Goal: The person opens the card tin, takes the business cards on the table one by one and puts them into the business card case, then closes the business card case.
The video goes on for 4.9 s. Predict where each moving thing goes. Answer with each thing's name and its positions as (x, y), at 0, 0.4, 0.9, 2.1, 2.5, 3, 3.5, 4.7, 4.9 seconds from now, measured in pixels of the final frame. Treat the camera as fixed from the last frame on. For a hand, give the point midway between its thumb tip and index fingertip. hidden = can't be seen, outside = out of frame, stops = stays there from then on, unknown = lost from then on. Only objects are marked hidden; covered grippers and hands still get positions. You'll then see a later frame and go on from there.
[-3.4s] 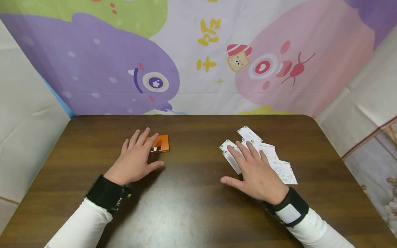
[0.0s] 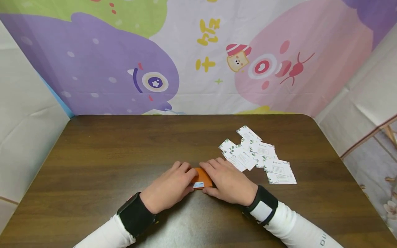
left hand: (193, 180) (193, 182) (193, 183) (182, 161) (181, 159) (182, 163) (183, 170) stops
right hand: (199, 175) (199, 176) (199, 177) (205, 163) (204, 157) (203, 153) (202, 152) (204, 153) (208, 151)

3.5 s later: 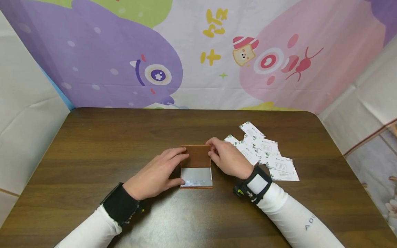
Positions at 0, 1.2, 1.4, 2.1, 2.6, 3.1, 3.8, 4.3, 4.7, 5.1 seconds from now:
white floral business card: (247, 154) (247, 154) (247, 154) (247, 154) (246, 154) (246, 154) (246, 152) (243, 150) (238, 147) (229, 145)
right hand: (205, 148) (206, 149) (210, 147) (233, 148) (245, 152) (247, 156) (248, 153) (250, 145) (245, 142) (237, 140)

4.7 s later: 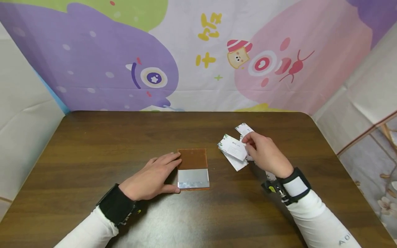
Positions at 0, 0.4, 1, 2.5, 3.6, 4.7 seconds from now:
white floral business card: (234, 147) (225, 146) (206, 152) (193, 173) (193, 177) (193, 176)
right hand: (241, 143) (233, 141) (213, 145) (199, 162) (200, 167) (235, 157)

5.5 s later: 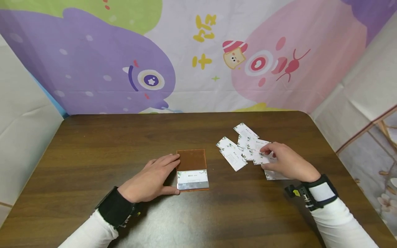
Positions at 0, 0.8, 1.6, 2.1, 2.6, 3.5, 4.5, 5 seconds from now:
white floral business card: (273, 163) (275, 163) (276, 164) (272, 164) (265, 159) (246, 153) (218, 158) (203, 162)
right hand: (257, 158) (273, 162) (276, 160) (276, 157) (269, 152) (252, 147) (225, 148) (212, 152)

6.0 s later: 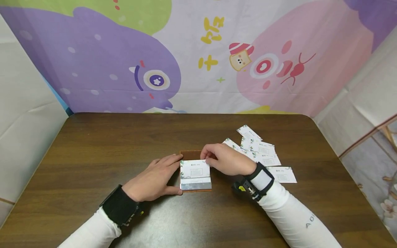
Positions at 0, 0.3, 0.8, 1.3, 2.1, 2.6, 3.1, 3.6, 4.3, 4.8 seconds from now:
white floral business card: (195, 169) (195, 172) (195, 176) stops
right hand: (202, 158) (202, 161) (202, 166) (201, 169) (203, 169) (215, 165) (232, 160) (247, 157) (269, 158) (278, 164)

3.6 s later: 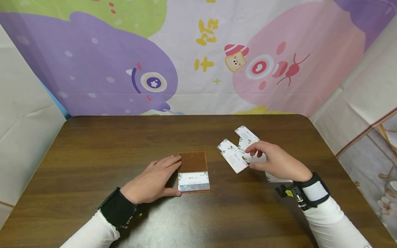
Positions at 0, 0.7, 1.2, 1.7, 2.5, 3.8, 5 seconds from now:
white floral business card: (277, 177) (277, 177) (277, 177) (279, 174) (279, 176) (254, 163) (219, 158)
right hand: (245, 157) (266, 158) (275, 163) (277, 170) (277, 173) (258, 157) (225, 152)

